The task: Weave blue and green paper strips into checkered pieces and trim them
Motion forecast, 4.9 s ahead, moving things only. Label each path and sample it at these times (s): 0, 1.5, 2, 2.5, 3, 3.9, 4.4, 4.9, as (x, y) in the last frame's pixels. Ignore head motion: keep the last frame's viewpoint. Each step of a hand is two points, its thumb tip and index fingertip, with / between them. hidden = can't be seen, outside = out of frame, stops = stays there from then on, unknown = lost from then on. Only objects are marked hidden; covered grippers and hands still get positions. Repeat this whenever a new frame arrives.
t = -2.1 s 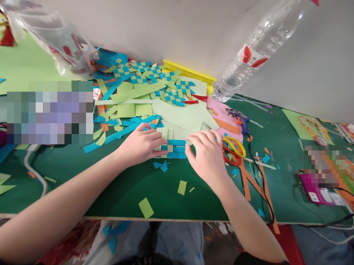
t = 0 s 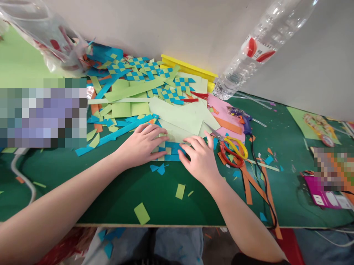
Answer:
blue hot glue gun: (242, 117) (242, 117) (242, 117) (242, 117) (242, 117) (242, 118) (245, 116) (220, 120)
left hand: (167, 152)/(170, 139) (164, 149)/(170, 144) (164, 148)/(167, 144) (163, 145)/(167, 142) (160, 143)/(174, 138) (161, 146)/(167, 146) (160, 145)/(164, 146) (158, 143)/(163, 144)
right hand: (181, 150)/(180, 147) (188, 148)/(182, 148) (182, 152)/(169, 146) (187, 152)/(173, 137) (186, 152)/(171, 143) (243, 126)/(248, 119) (251, 124)/(254, 123) (219, 134)/(232, 124)

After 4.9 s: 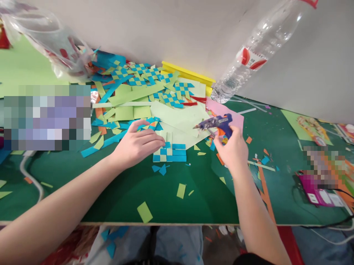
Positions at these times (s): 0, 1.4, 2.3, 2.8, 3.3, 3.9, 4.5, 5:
blue hot glue gun: (218, 123) (196, 134) (203, 133) (241, 124) (252, 116) (237, 119) (239, 121) (239, 121)
left hand: (160, 144)/(164, 146) (162, 145)/(163, 146) (161, 144)/(164, 147) (160, 141)/(173, 134) (162, 145)/(166, 143) (165, 148)/(168, 142) (168, 153)/(172, 143) (168, 153)/(171, 143)
right hand: (217, 136)/(229, 126) (204, 145)/(206, 134) (211, 145)/(215, 132) (237, 139)/(252, 127) (245, 127)/(259, 123) (232, 125)/(239, 116) (186, 155)/(181, 151) (184, 157)/(181, 152)

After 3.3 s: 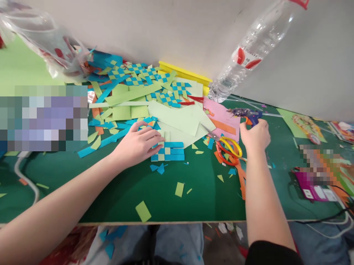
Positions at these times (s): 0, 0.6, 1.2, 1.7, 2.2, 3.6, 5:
blue hot glue gun: (248, 115) (233, 117) stops
left hand: (160, 144)/(164, 142) (163, 147)/(166, 141) (166, 152)/(170, 142) stops
right hand: (242, 125)/(255, 121) (228, 123)/(236, 115) (184, 154)/(178, 150) (182, 155)/(179, 151) (182, 155)/(178, 149) (180, 152)/(178, 144) (178, 155)/(175, 148)

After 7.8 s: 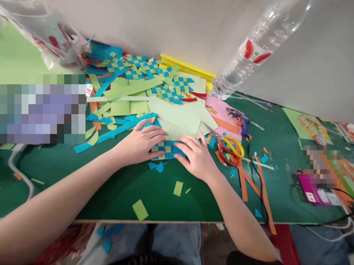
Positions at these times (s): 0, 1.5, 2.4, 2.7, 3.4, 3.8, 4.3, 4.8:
small blue and green woven paper piece: (168, 146) (167, 146) (168, 146) (168, 146) (169, 139) (168, 138) (168, 138) (169, 143)
left hand: (164, 151)/(167, 142) (158, 151)/(157, 139) (155, 162)/(153, 142) (157, 162)/(154, 141) (152, 141)/(154, 136) (157, 141)/(159, 134) (159, 140)/(157, 131) (158, 144)/(159, 136)
right hand: (176, 154)/(175, 146) (178, 153)/(176, 143) (175, 157)/(176, 144) (176, 158)/(176, 143) (180, 154)/(179, 141) (183, 150)/(183, 139) (185, 149)/(185, 139) (187, 147)/(186, 139)

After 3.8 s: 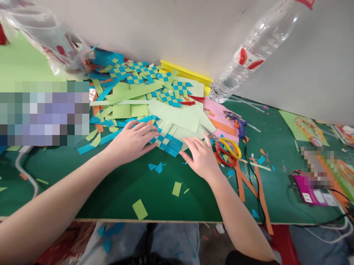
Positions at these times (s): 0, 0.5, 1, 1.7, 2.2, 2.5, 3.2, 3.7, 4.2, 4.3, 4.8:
small blue and green woven paper piece: (168, 140) (168, 140) (168, 145) (169, 150) stops
left hand: (157, 142)/(159, 136) (158, 142)/(157, 133) (158, 146)/(159, 137) (158, 145)/(165, 139) (160, 145)/(168, 138) (160, 143)/(163, 142) (161, 148)/(162, 151) (160, 147)/(162, 149) (159, 147)/(163, 148) (159, 146)/(162, 148) (158, 144)/(162, 145)
right hand: (181, 151)/(182, 141) (184, 150)/(184, 141) (186, 148)/(185, 140) (186, 149)/(184, 139) (176, 162)/(173, 138) (171, 171)/(171, 139) (170, 174)/(171, 139) (174, 166)/(173, 138) (183, 157)/(181, 136) (200, 143)/(199, 129) (241, 124)/(245, 126)

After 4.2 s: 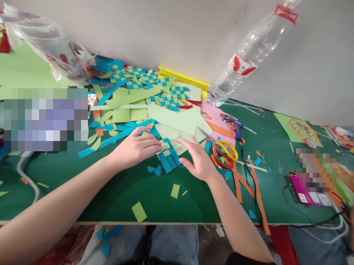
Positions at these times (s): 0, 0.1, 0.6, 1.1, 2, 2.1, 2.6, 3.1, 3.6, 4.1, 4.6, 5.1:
blue hot glue gun: (235, 122) (235, 122) (234, 122) (237, 121) (196, 131) (195, 130) (193, 131) (194, 131) (194, 131) (197, 130) (236, 124) (236, 123)
left hand: (158, 149)/(161, 151) (158, 149)/(161, 150) (157, 146)/(161, 148) (156, 145)/(160, 147) (156, 145)/(159, 147) (156, 144)/(159, 147) (156, 144)/(158, 147) (156, 145)/(159, 147) (156, 146)/(159, 147) (156, 146)/(159, 149) (152, 141)/(168, 139) (155, 143)/(164, 140)
right hand: (181, 159)/(178, 139) (198, 145)/(196, 132) (237, 127)/(241, 128) (236, 126)/(245, 128) (199, 142)/(204, 129) (199, 142)/(203, 129) (200, 143)/(202, 130) (201, 143)/(203, 131) (202, 143)/(205, 131) (202, 143)/(206, 129) (231, 133)/(243, 128) (234, 126)/(241, 129)

